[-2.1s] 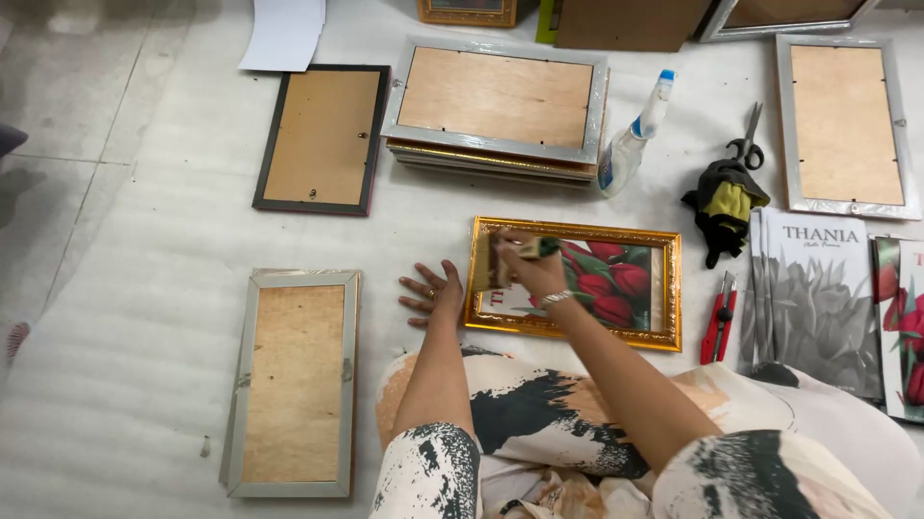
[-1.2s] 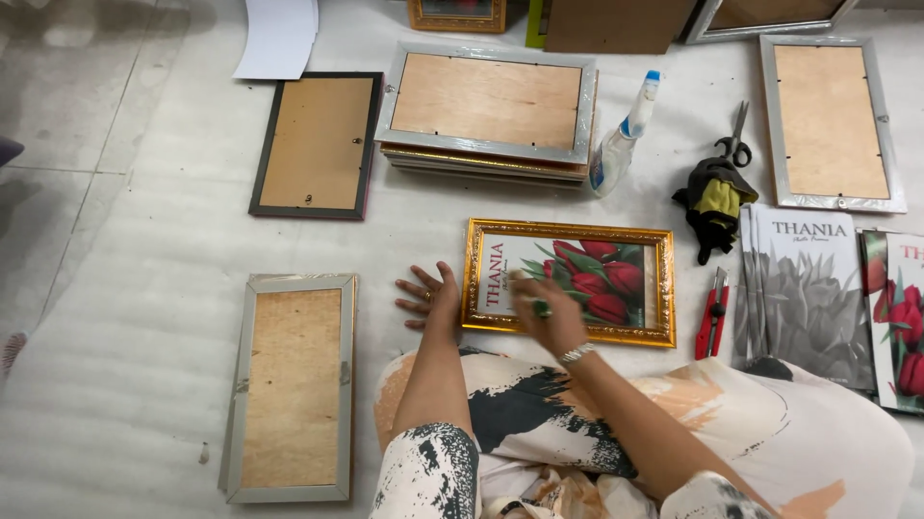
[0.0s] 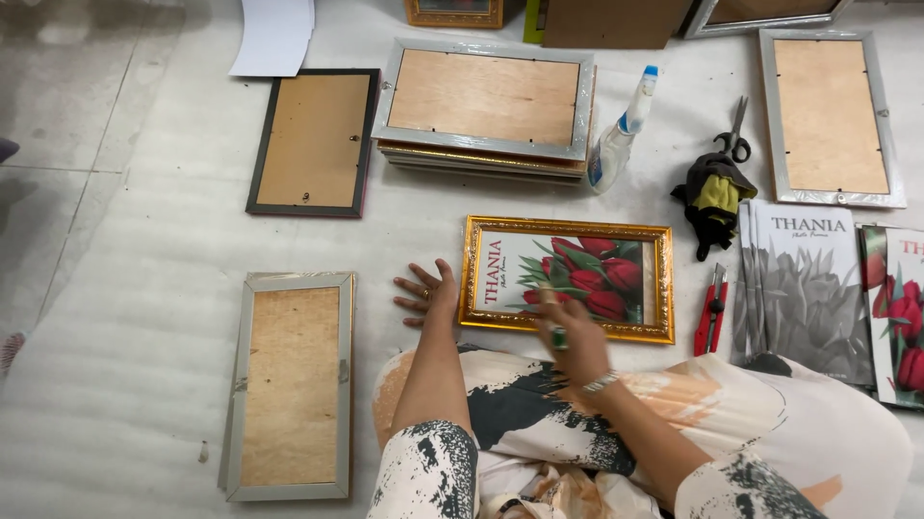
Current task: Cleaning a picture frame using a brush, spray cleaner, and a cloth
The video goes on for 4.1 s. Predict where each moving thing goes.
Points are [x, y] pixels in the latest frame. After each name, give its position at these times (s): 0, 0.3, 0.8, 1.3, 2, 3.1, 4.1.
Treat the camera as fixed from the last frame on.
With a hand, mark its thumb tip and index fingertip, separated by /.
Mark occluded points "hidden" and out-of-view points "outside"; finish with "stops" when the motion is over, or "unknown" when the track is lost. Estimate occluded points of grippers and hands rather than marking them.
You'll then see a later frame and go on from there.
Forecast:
wide wooden paintbrush: [552, 317] [493, 298] [710, 289] [498, 268] [689, 237] [498, 294] [554, 203]
right hand: [540, 323]/[535, 310] [477, 299]/[475, 282] [697, 279]/[722, 277] [494, 277]/[485, 263] [675, 230]/[677, 226] [489, 281]/[484, 280] [540, 214]/[537, 203]

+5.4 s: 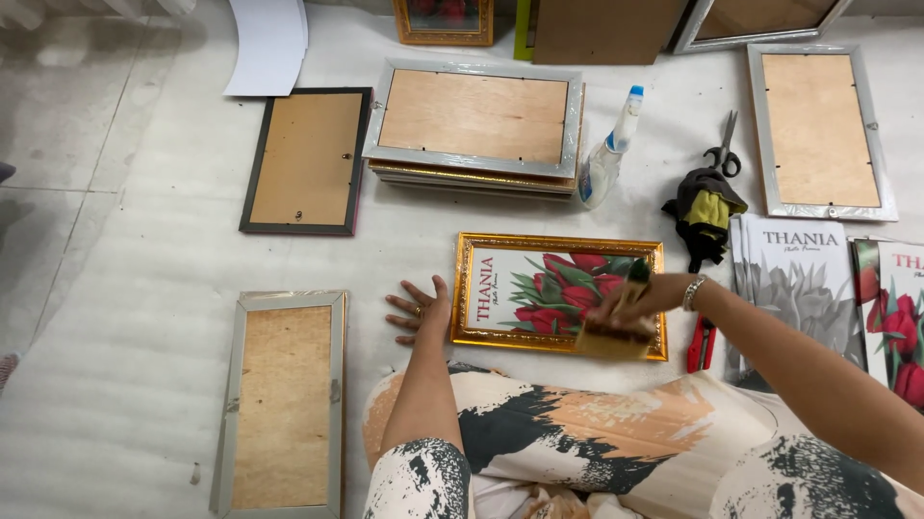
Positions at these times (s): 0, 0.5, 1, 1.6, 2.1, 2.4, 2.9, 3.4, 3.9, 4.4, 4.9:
wide wooden paintbrush: [622, 317] [647, 315] [667, 318] [689, 252] [693, 242] [677, 297] [673, 261] [594, 305] [529, 313] [496, 312] [484, 317]
right hand: [616, 319]/[603, 311] [642, 307]/[631, 301] [663, 315]/[650, 311] [682, 261]/[673, 253] [681, 251]/[677, 236] [671, 309]/[660, 297] [666, 271]/[656, 262] [596, 303]/[583, 298] [522, 316]/[512, 306] [488, 309]/[481, 302] [474, 317]/[466, 310]

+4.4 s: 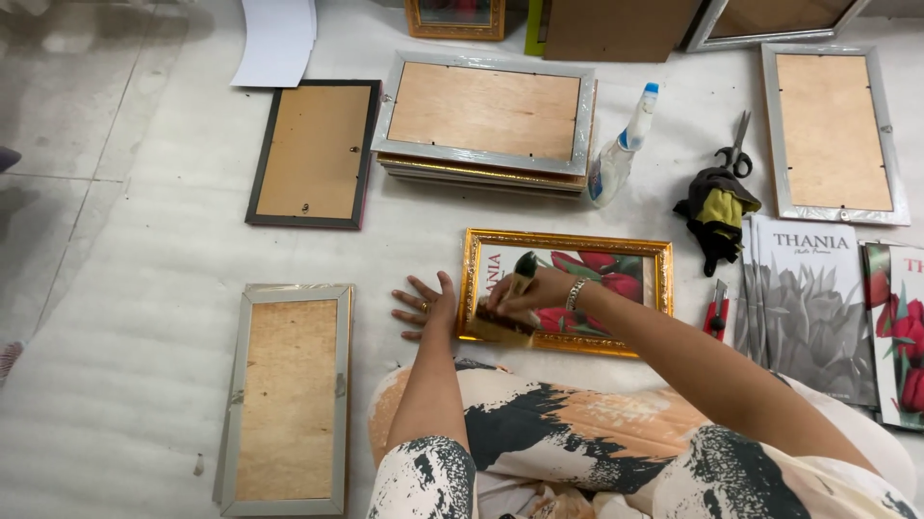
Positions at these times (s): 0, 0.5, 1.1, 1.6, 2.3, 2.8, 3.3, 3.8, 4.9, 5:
wide wooden paintbrush: [508, 306] [496, 311] [488, 307] [492, 228] [680, 252] [483, 263] [699, 291] [507, 304] [556, 335] [522, 330]
right hand: [501, 303]/[492, 295] [486, 311]/[478, 304] [473, 301]/[469, 294] [476, 228]/[475, 216] [660, 248]/[675, 241] [469, 261]/[468, 249] [681, 286]/[685, 277] [503, 308]/[495, 292] [542, 341]/[544, 328] [507, 334]/[510, 321]

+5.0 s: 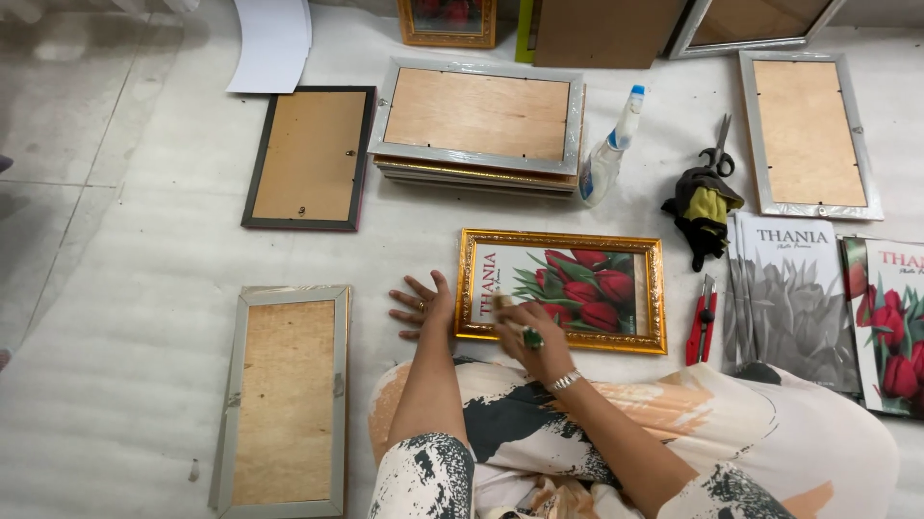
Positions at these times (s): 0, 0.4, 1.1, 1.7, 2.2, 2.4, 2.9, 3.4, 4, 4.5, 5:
wide wooden paintbrush: [514, 320] [528, 313] [693, 238] [648, 161] stops
clear spray bottle with blue nozzle: [606, 154] [606, 154] [606, 154] [606, 154] [601, 146] [612, 156] [710, 284] [634, 309] [641, 171] [611, 148] [611, 148]
black and yellow cloth: [703, 211] [703, 211] [703, 211] [703, 211] [703, 211] [703, 211] [703, 211] [703, 211] [703, 211] [703, 211] [707, 191]
right hand: [500, 325]/[502, 313] [519, 319]/[515, 302] [674, 252]/[671, 236] [659, 192]/[632, 172] [575, 155]/[620, 103] [605, 146]/[637, 115] [660, 259]/[664, 255] [585, 294]/[603, 295] [635, 149]/[662, 124] [642, 172]/[681, 141] [714, 205]/[722, 178]

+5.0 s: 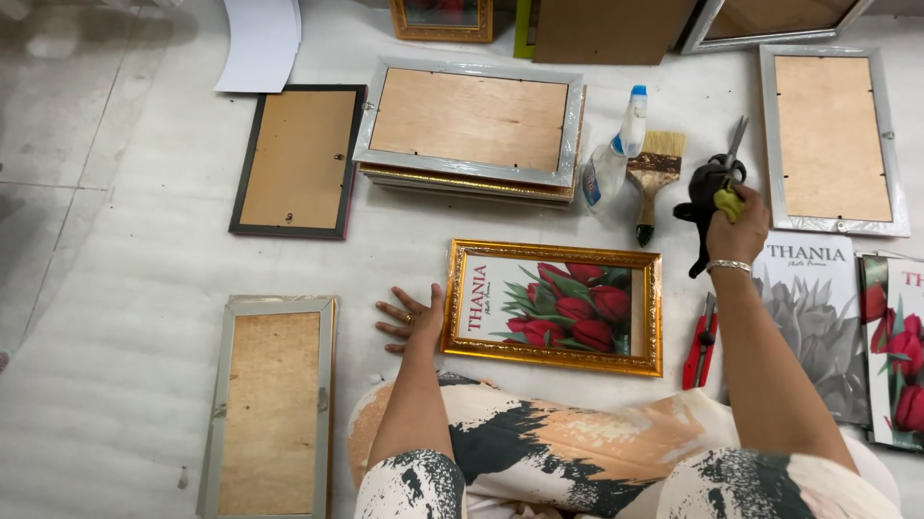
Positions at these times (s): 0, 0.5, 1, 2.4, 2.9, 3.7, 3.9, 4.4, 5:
black and yellow cloth: [716, 206] [596, 309] [532, 294] [625, 347] [446, 328] [559, 306] [462, 317] [557, 272] [497, 278]
right hand: [723, 221]/[733, 192] [606, 313]/[619, 276] [541, 297]/[538, 273] [634, 357]/[623, 328] [461, 339]/[445, 315] [541, 316]/[556, 282] [480, 328]/[464, 301] [575, 279]/[565, 258] [493, 300]/[499, 259]

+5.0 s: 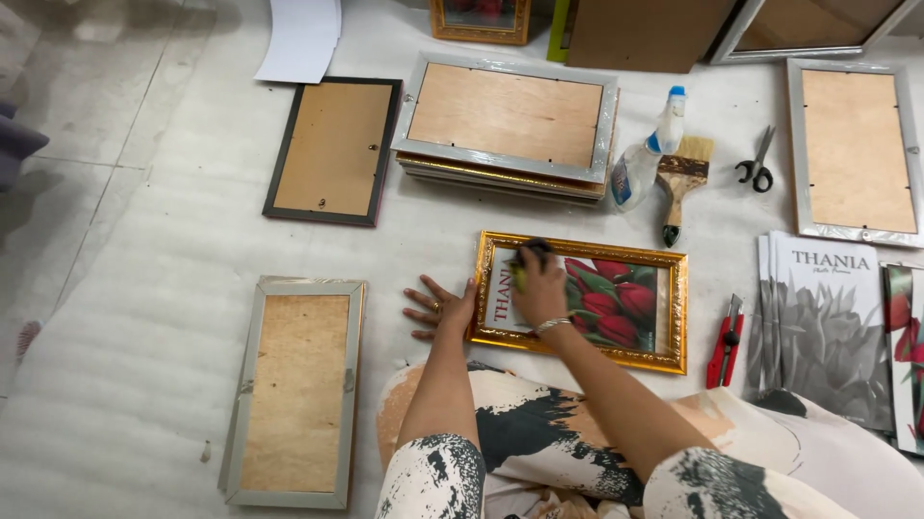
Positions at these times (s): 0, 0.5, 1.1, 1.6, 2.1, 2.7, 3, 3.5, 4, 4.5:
black and yellow cloth: [530, 261] [645, 283] [489, 285] [636, 290] [500, 304] [562, 308] [483, 311] [649, 328] [480, 320] [647, 322]
right hand: [515, 290]/[524, 250] [640, 309]/[637, 276] [498, 315]/[487, 275] [616, 319]/[637, 283] [512, 333]/[498, 297] [559, 335]/[560, 303] [497, 342]/[485, 304] [655, 360]/[649, 323] [495, 346]/[482, 309] [654, 346]/[647, 312]

